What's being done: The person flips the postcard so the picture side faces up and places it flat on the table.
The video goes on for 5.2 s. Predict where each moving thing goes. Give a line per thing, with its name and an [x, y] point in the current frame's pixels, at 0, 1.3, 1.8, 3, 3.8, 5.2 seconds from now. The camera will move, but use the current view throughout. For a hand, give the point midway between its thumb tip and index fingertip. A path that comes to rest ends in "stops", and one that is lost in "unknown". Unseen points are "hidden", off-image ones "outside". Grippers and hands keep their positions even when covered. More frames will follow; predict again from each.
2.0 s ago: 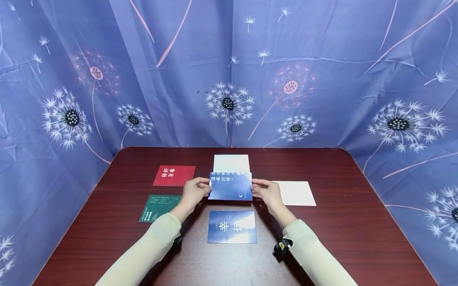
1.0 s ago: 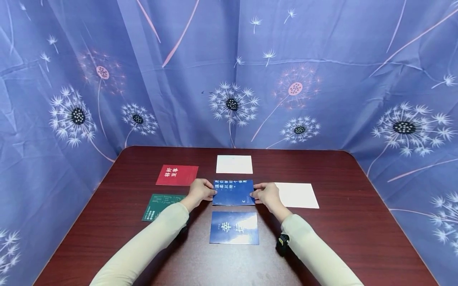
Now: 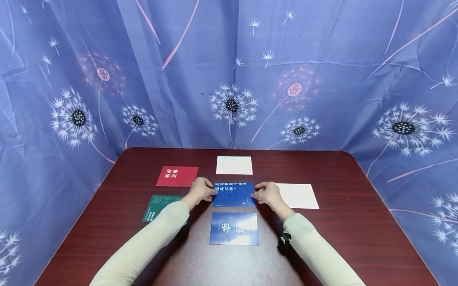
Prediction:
left hand: [217, 190] [219, 163] [221, 162] [219, 159] [218, 159] [217, 163]
right hand: [256, 191] [251, 163] [251, 164] [253, 163] [254, 161] [252, 165]

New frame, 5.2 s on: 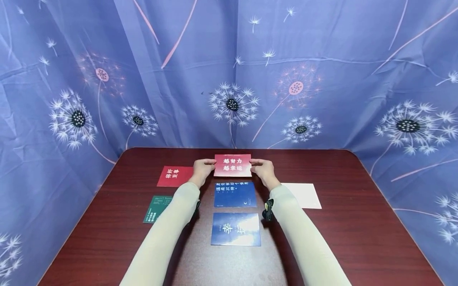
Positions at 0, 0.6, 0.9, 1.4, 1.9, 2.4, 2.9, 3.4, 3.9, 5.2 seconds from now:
left hand: [218, 163] [219, 166] [220, 166] [221, 160] [238, 160] [264, 173] [277, 189] [278, 193] [277, 193] [280, 188]
right hand: [253, 165] [253, 167] [252, 167] [255, 161] [268, 160] [295, 169] [315, 181] [319, 191] stops

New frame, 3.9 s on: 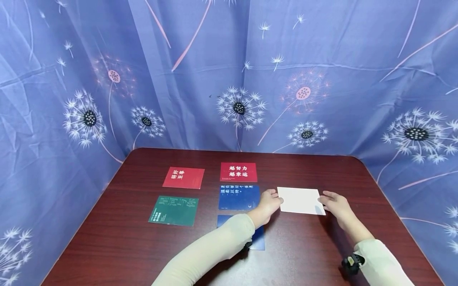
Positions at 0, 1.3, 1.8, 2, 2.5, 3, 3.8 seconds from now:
blue postcard with small white text and a white back: [301, 200] [303, 196] [304, 193] [305, 191] [306, 191] [301, 193] hidden

